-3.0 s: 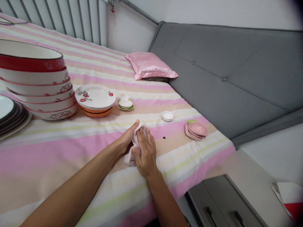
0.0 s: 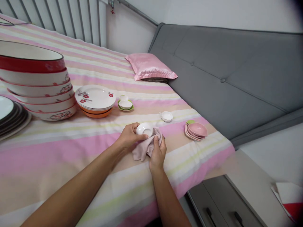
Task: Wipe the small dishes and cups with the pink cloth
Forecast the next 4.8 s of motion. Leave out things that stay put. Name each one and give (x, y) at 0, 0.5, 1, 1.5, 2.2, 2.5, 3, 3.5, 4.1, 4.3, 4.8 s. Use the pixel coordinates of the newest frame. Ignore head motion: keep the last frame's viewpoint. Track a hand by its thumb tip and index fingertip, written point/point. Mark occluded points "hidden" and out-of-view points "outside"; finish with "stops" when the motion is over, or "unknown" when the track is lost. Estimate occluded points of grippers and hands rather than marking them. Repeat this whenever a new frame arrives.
pink cloth: (146, 146) (146, 140) (150, 141) (148, 141) (149, 147) (147, 149) (146, 148) (141, 151) (143, 148) (144, 150) (146, 151)
left hand: (150, 137)/(146, 131) (143, 138)/(145, 136) (146, 141)/(148, 140) (144, 140)/(147, 139) (151, 143)/(150, 140) (154, 140)/(148, 136) (152, 133)/(148, 131) (142, 141)/(145, 132) (141, 140)/(144, 137) (149, 139)/(147, 136) (148, 140)/(148, 137)
right hand: (157, 136)/(158, 130) (146, 142)/(148, 129) (157, 139)/(157, 129) (149, 142)/(150, 130) (158, 138)/(158, 128) (158, 138)/(159, 128) (156, 138)/(157, 129) (150, 140)/(150, 130) (150, 142)/(150, 129) (156, 140)/(159, 128) (156, 139)/(158, 129)

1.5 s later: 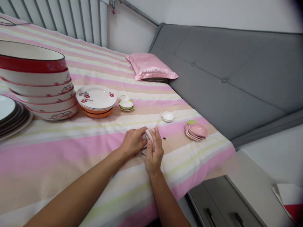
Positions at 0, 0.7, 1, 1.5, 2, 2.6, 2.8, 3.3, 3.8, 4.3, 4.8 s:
pink cloth: (149, 141) (149, 147) (147, 149) (146, 148) (142, 151) (143, 148) (145, 150) (146, 151) (144, 141) (147, 151) (145, 151)
small white dish: (148, 134) (149, 135) (149, 132) (145, 132) (141, 135) (147, 135) (150, 134) (149, 134) (145, 135) (151, 135) (149, 131)
left hand: (145, 140)/(148, 139) (151, 143)/(150, 140) (155, 140)/(148, 136) (153, 133)/(149, 131) (143, 141)/(146, 132) (142, 140)/(145, 137) (150, 139)/(148, 136) (149, 140)/(149, 137) (145, 142)/(146, 138) (151, 142)/(152, 139) (158, 136)/(149, 133)
right hand: (150, 142)/(150, 130) (158, 138)/(159, 128) (159, 138)/(160, 128) (156, 138)/(158, 129) (150, 140)/(151, 130) (150, 142)/(151, 129) (156, 140)/(159, 128) (157, 140)/(159, 129) (147, 145)/(147, 131) (157, 139)/(158, 128) (155, 139)/(153, 130)

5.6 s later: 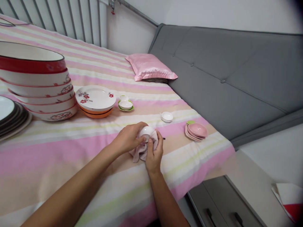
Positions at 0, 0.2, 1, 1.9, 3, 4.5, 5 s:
pink cloth: (142, 149) (142, 149) (147, 152) (146, 151) (150, 152) (140, 153) (142, 153)
small white dish: (147, 133) (148, 134) (153, 136) (153, 135) (155, 137) (148, 137) (151, 137)
left hand: (145, 137)/(148, 129) (145, 137)/(147, 132) (146, 143)/(148, 142) (145, 144)/(149, 144) (155, 144)/(156, 141) (145, 140)/(151, 132) (146, 141)/(150, 139)
right hand: (151, 140)/(156, 130) (153, 140)/(157, 130) (158, 141)/(158, 129) (153, 142)/(158, 128) (165, 140)/(166, 129) (151, 142)/(157, 130) (158, 141)/(158, 130)

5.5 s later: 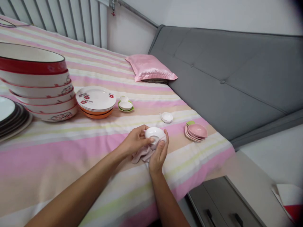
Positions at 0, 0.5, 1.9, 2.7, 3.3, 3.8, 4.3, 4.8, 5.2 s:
left hand: (156, 140)/(152, 135) (155, 138)/(152, 137) (152, 137)/(150, 133) (152, 138)/(151, 132) (146, 138)/(146, 130) (153, 136)/(148, 134) (154, 139)/(150, 136) (146, 137)/(147, 128) (151, 138)/(147, 131)
right hand: (164, 142)/(167, 131) (163, 141)/(167, 132) (158, 143)/(165, 131) (158, 142)/(164, 131) (154, 143)/(160, 130) (158, 142)/(166, 131) (157, 142)/(165, 131) (153, 143)/(160, 130) (156, 142)/(165, 131)

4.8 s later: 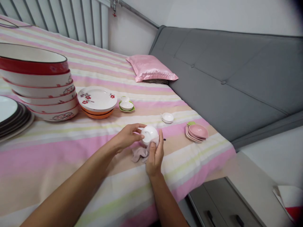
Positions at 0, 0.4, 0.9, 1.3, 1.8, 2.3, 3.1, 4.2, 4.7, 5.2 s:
pink cloth: (141, 153) (142, 153) (143, 155) (143, 151) (141, 153) (142, 155) (142, 152) (140, 153) (136, 148) (139, 142)
small white dish: (150, 135) (153, 135) (154, 134) (147, 137) (150, 136) (155, 135) (152, 134) (145, 140) (145, 136) (139, 132)
left hand: (147, 137)/(148, 128) (152, 138)/(148, 131) (156, 139)/(149, 141) (149, 137)/(148, 131) (149, 135)/(148, 131) (153, 136)/(150, 143) (153, 133)/(150, 139) (145, 127)/(149, 137) (146, 128)/(144, 139) (136, 121)/(140, 127)
right hand: (154, 144)/(161, 131) (157, 143)/(166, 131) (158, 143)/(167, 132) (152, 144)/(162, 131) (153, 144)/(162, 131) (155, 143)/(166, 131) (153, 143)/(162, 131) (150, 141)/(151, 139) (144, 139)/(141, 135) (150, 141)/(145, 141)

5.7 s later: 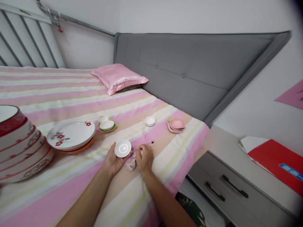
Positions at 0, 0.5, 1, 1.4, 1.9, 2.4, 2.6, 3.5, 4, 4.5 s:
pink cloth: (133, 162) (126, 161) (108, 151) (92, 145) stops
small white dish: (123, 149) (112, 152) (94, 149) (92, 147) (105, 126) (102, 123) (99, 125) stops
left hand: (119, 143)/(126, 142) (108, 146)/(116, 144) (95, 146)/(102, 143) (95, 145)/(103, 141) (97, 146)/(108, 144) (100, 147)/(105, 147) stops
right hand: (140, 149)/(138, 150) (138, 148)/(134, 151) (119, 138)/(118, 136) (102, 142)/(101, 140) (115, 126)/(116, 125) (113, 124)/(115, 122) (111, 126)/(113, 123) (122, 120)/(126, 116) (141, 125)/(140, 124) (143, 125)/(142, 123)

